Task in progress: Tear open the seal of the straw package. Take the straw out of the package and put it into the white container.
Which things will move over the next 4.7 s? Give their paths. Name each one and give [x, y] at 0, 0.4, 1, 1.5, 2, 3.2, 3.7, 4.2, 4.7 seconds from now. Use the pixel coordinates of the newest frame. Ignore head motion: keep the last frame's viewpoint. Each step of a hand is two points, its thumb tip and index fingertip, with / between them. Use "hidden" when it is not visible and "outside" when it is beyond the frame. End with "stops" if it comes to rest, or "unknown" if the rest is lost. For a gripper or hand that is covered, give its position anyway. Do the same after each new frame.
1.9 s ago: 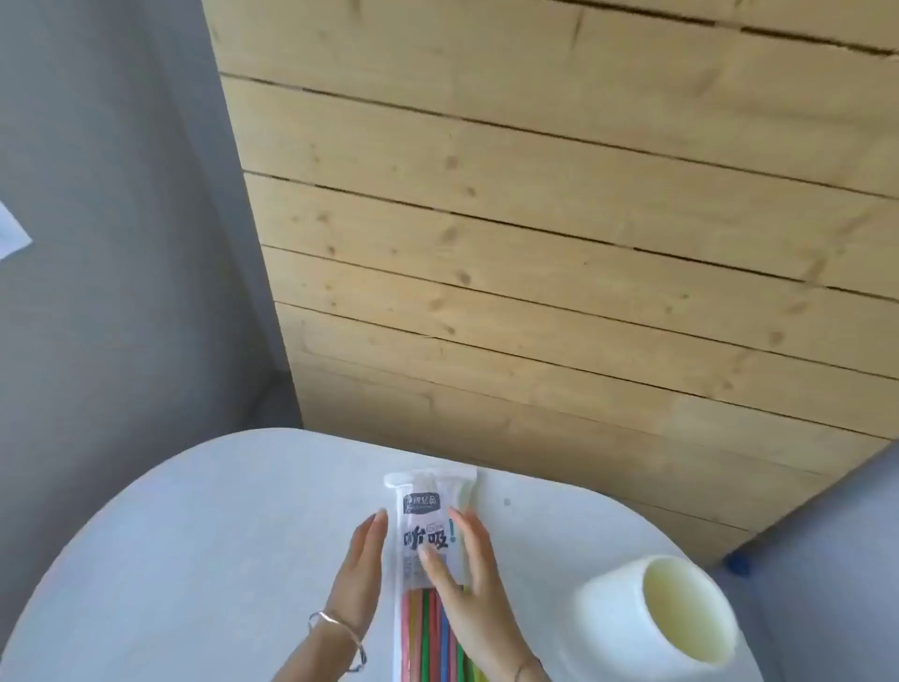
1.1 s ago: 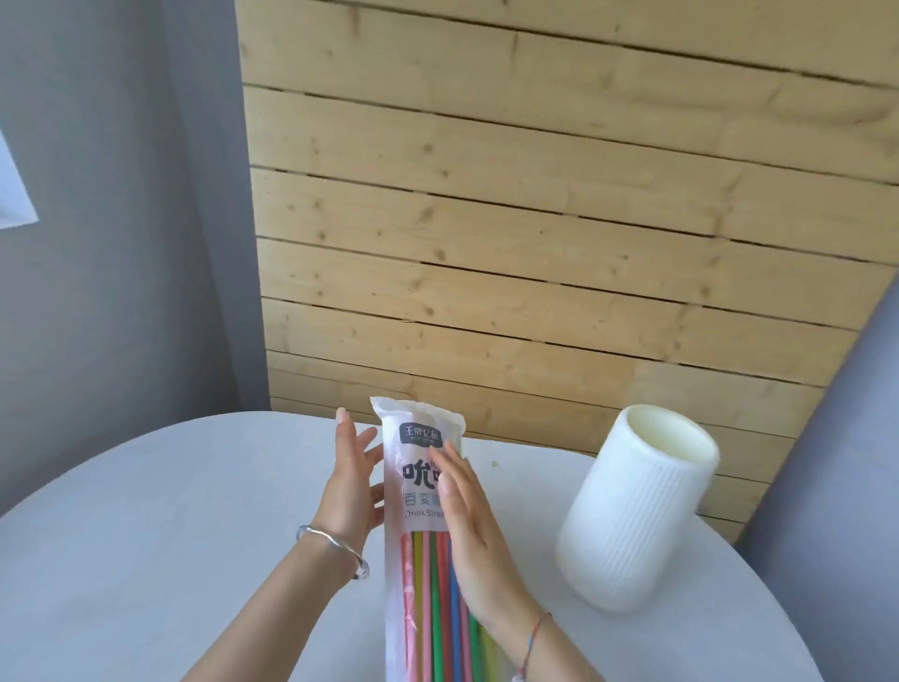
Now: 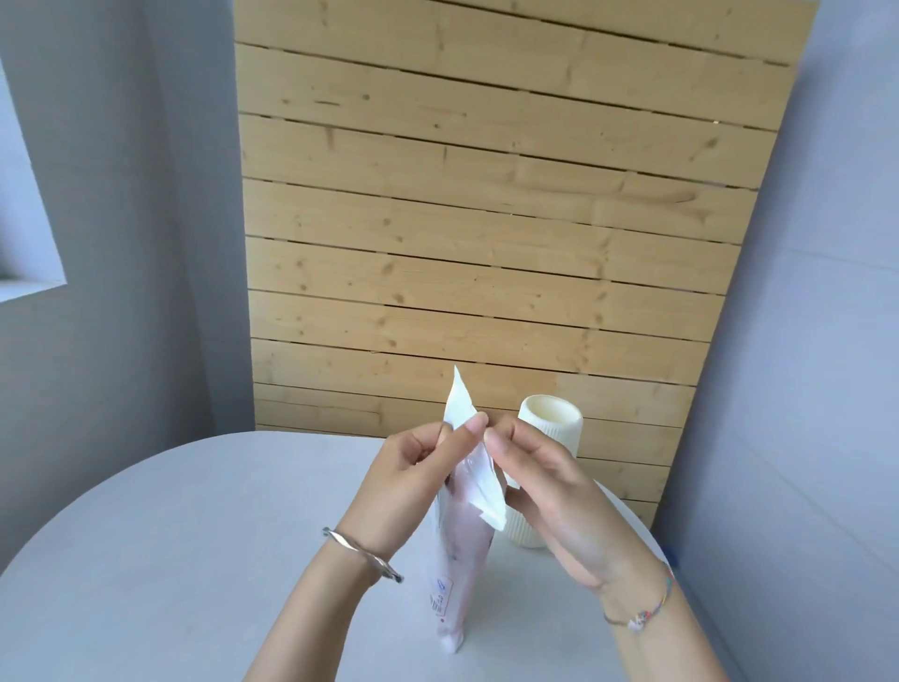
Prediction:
plastic straw package: [465, 513] [452, 520] [443, 495] [389, 426] [319, 436] [347, 483] [363, 483] [405, 468] [417, 460]
bunch of green, pink and yellow straws: hidden hidden hidden hidden hidden [484, 438] [572, 436] [635, 398] [644, 365]
left hand: [482, 417]/[462, 469] [452, 428]/[442, 467] [402, 401]/[410, 445] [338, 396]/[428, 426] [399, 419]/[411, 422] [395, 442]/[433, 438] [415, 447]/[431, 440] [462, 431]/[476, 424] [477, 433]/[488, 422]
right hand: [485, 440]/[489, 481] [465, 454]/[450, 484] [487, 416]/[484, 431] [428, 386]/[430, 397] [488, 433]/[462, 423] [538, 418]/[533, 431] [578, 412]/[555, 433] [610, 371]/[590, 404] [580, 363]/[578, 401]

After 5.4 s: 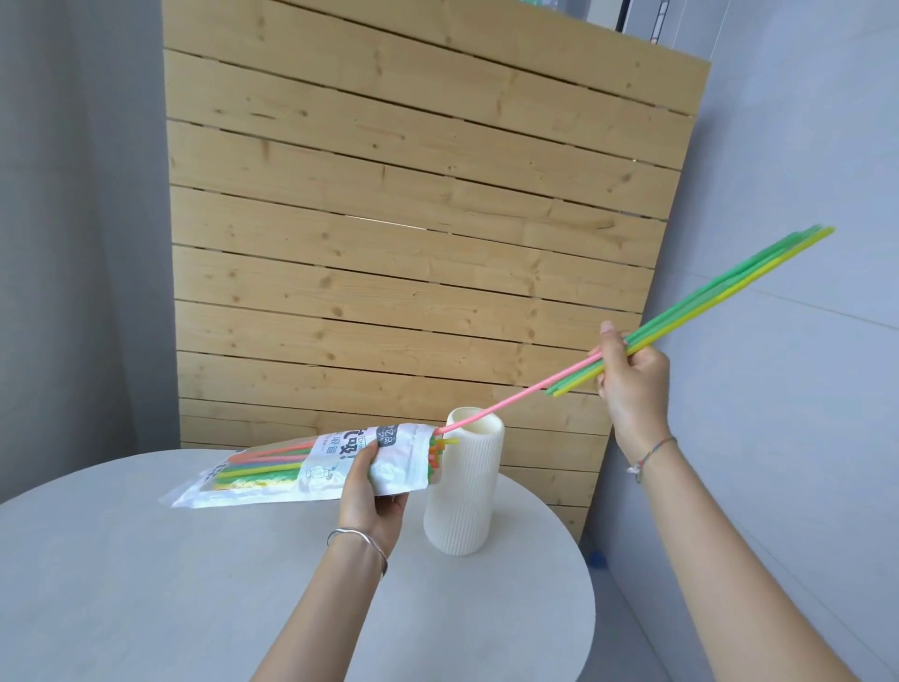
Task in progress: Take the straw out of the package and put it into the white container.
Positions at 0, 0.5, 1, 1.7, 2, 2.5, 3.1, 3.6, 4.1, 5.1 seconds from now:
plastic straw package: [312, 468] [335, 468] [307, 472] [305, 470] [300, 468] [299, 456] [313, 409] [283, 468] [288, 480] [284, 468]
bunch of green, pink and yellow straws: [660, 326] [562, 350] [627, 298] [505, 405] [493, 409] [473, 409] stops
bunch of purple, green, pink and orange straws: hidden hidden hidden hidden hidden hidden hidden [412, 499] [435, 428] [633, 341]
left hand: [385, 438]/[386, 430] [406, 442]/[421, 433] [372, 444]/[376, 434] [373, 441]/[378, 432] [369, 441]/[375, 429] [376, 442]/[388, 433] [400, 455]/[406, 437] [343, 448]/[371, 450] [344, 441]/[365, 435] [347, 430]/[360, 427]
right hand: [606, 321]/[599, 361] [482, 378]/[484, 412] [554, 324]/[538, 362] [493, 400]/[506, 401] [490, 399]/[504, 396] [447, 450]/[435, 467] [442, 459]/[426, 447] [426, 457]/[427, 474] [471, 399]/[471, 415] [571, 331]/[554, 355]

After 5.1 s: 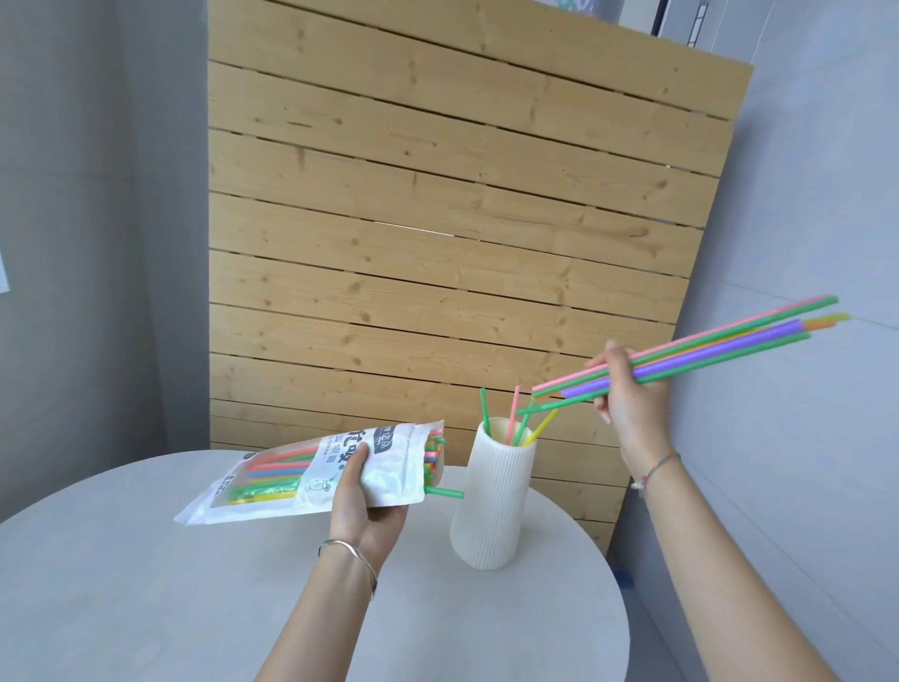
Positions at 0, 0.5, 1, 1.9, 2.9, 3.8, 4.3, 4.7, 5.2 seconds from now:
bunch of purple, green, pink and orange straws: [681, 356] [529, 405] [520, 410] [520, 410] hidden hidden hidden hidden hidden
bunch of pink, orange and green straws: hidden hidden hidden [455, 464] [522, 417] [576, 372] [507, 414] stops
bunch of green, red, yellow and blue straws: hidden hidden hidden hidden hidden hidden hidden [441, 472] [462, 467]
right hand: [610, 343]/[592, 367] [513, 377]/[522, 388] [513, 406]/[499, 411] [462, 448]/[455, 452] [532, 375]/[506, 402] [532, 366]/[529, 397] [525, 371]/[522, 376] [451, 453]/[442, 467] [478, 441]/[472, 459]

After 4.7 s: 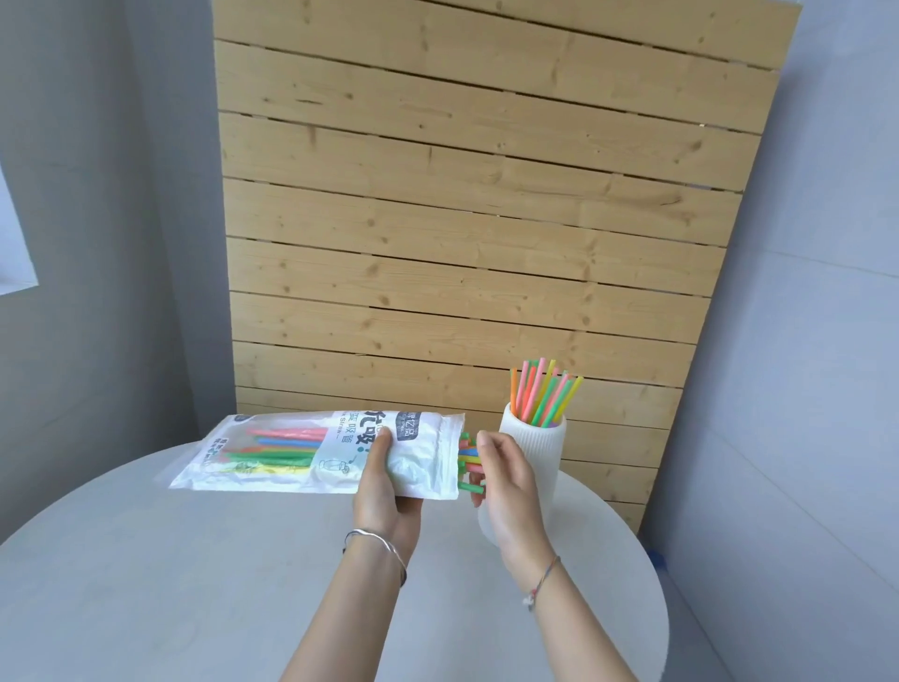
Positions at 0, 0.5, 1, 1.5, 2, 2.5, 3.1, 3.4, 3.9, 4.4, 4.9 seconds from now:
plastic straw package: [330, 453] [333, 473] [336, 471] [323, 475] [331, 473] [326, 471] [331, 466] [323, 476] [332, 474] stops
bunch of green, red, yellow and blue straws: [469, 456] [492, 450] [563, 444] [687, 348] [564, 386] [555, 399] [555, 399] [555, 399] [555, 399] hidden hidden
bunch of pink, yellow, blue and orange straws: hidden hidden hidden hidden hidden hidden [468, 453] [490, 442] [548, 439] [667, 354] [565, 385]
right hand: [478, 436]/[469, 451] [505, 423]/[500, 442] [513, 418]/[505, 436] [652, 318]/[627, 356] [544, 346]/[551, 362] [544, 343]/[534, 323] [469, 445]/[468, 450] [546, 415]/[541, 423] [547, 407]/[529, 431] [619, 334]/[596, 363] [545, 357]/[553, 361]

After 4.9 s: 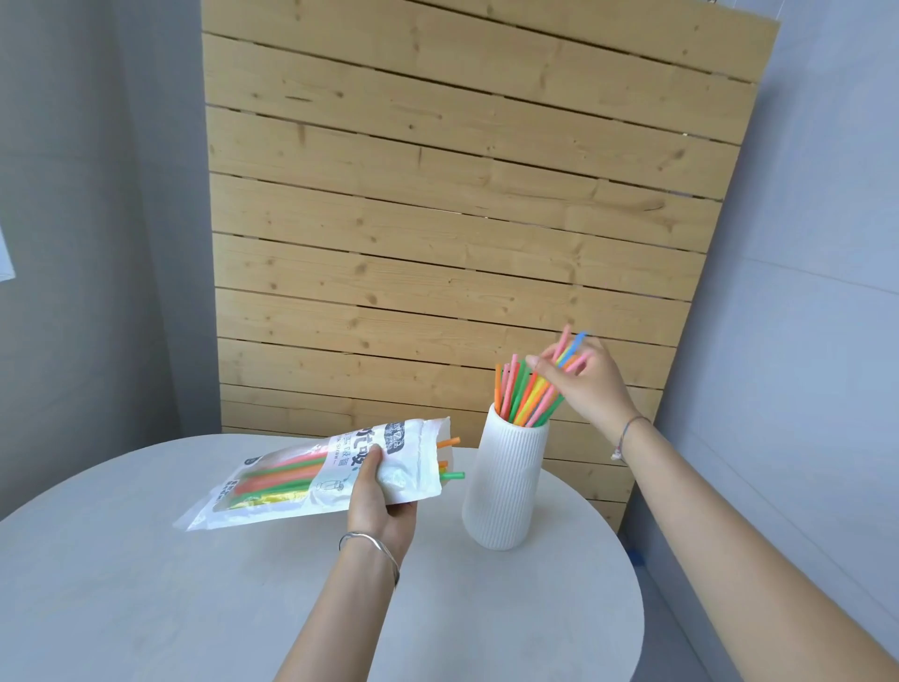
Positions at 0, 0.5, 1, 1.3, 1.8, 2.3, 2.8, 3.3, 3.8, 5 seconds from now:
plastic straw package: [323, 474] [325, 471] [370, 417] [388, 405] [343, 457] [347, 469] [327, 471] stops
bunch of pink, yellow, blue and orange straws: [548, 385] [529, 401] [529, 401] [529, 401] [529, 401] hidden hidden hidden hidden hidden
thick bunch of pink, orange and green straws: hidden hidden hidden hidden [476, 478] [489, 471] [519, 464] [550, 439] [620, 383] [527, 398]
left hand: [389, 440]/[396, 436] [392, 440]/[400, 436] [440, 442]/[434, 439] [476, 447]/[460, 426] [413, 447]/[422, 444] [418, 451]/[430, 445] [408, 449]/[413, 447] [395, 442]/[400, 439] stops
right hand: [530, 358]/[537, 362] [527, 353]/[524, 326] [506, 464]/[476, 447] [515, 467]/[480, 452] [485, 459]/[485, 469] [507, 444]/[503, 446] [544, 433]/[528, 412] [573, 406]/[548, 418] [596, 346]/[564, 380] [526, 348]/[522, 331]

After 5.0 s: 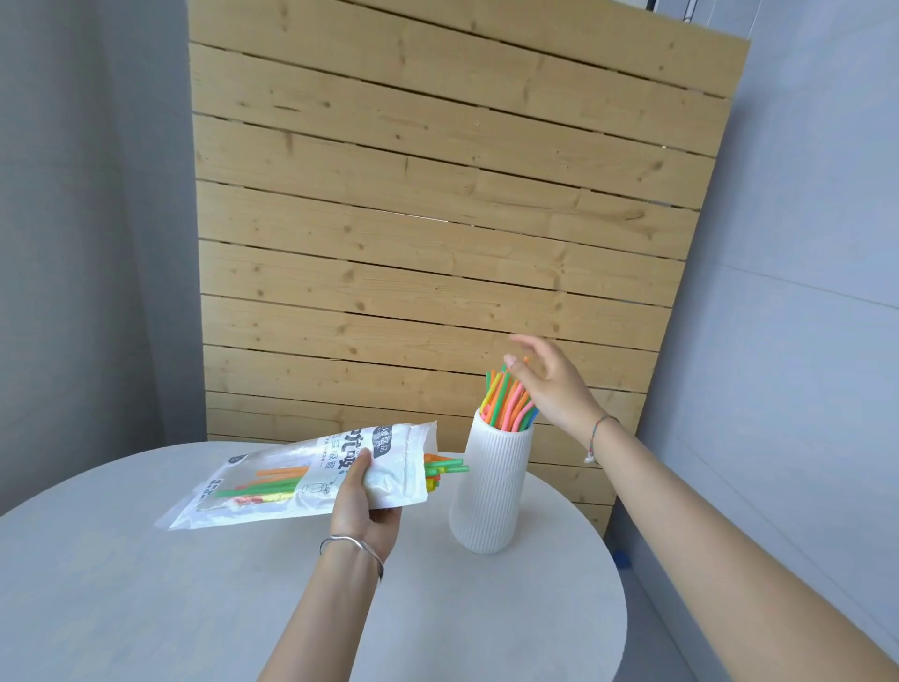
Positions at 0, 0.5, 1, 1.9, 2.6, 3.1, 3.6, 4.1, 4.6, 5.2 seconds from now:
plastic straw package: [309, 477] [303, 473] [302, 461] [336, 476] [313, 471] [313, 470] [311, 470] [302, 474] [292, 472] [294, 477]
bunch of orange and green straws: hidden hidden [451, 474] [554, 473] [592, 324] [546, 356] [521, 394] [514, 401] stops
bunch of yellow and green straws: hidden hidden hidden hidden hidden hidden hidden hidden [433, 489] [451, 481]
left hand: [381, 444]/[386, 443] [376, 442]/[379, 438] [380, 443]/[387, 445] [412, 460]/[418, 460] [386, 448]/[390, 445] [385, 446]/[389, 443] [386, 447]/[389, 443] [376, 445]/[379, 441] [373, 450]/[378, 456] [374, 454]/[378, 457]
right hand: [510, 353]/[506, 337] [499, 381]/[493, 360] [465, 462]/[462, 471] [479, 449]/[474, 462] [541, 335]/[537, 371] [508, 349]/[511, 380] [516, 343]/[523, 315] [485, 403]/[478, 394] [434, 467]/[431, 484] [456, 464]/[470, 462]

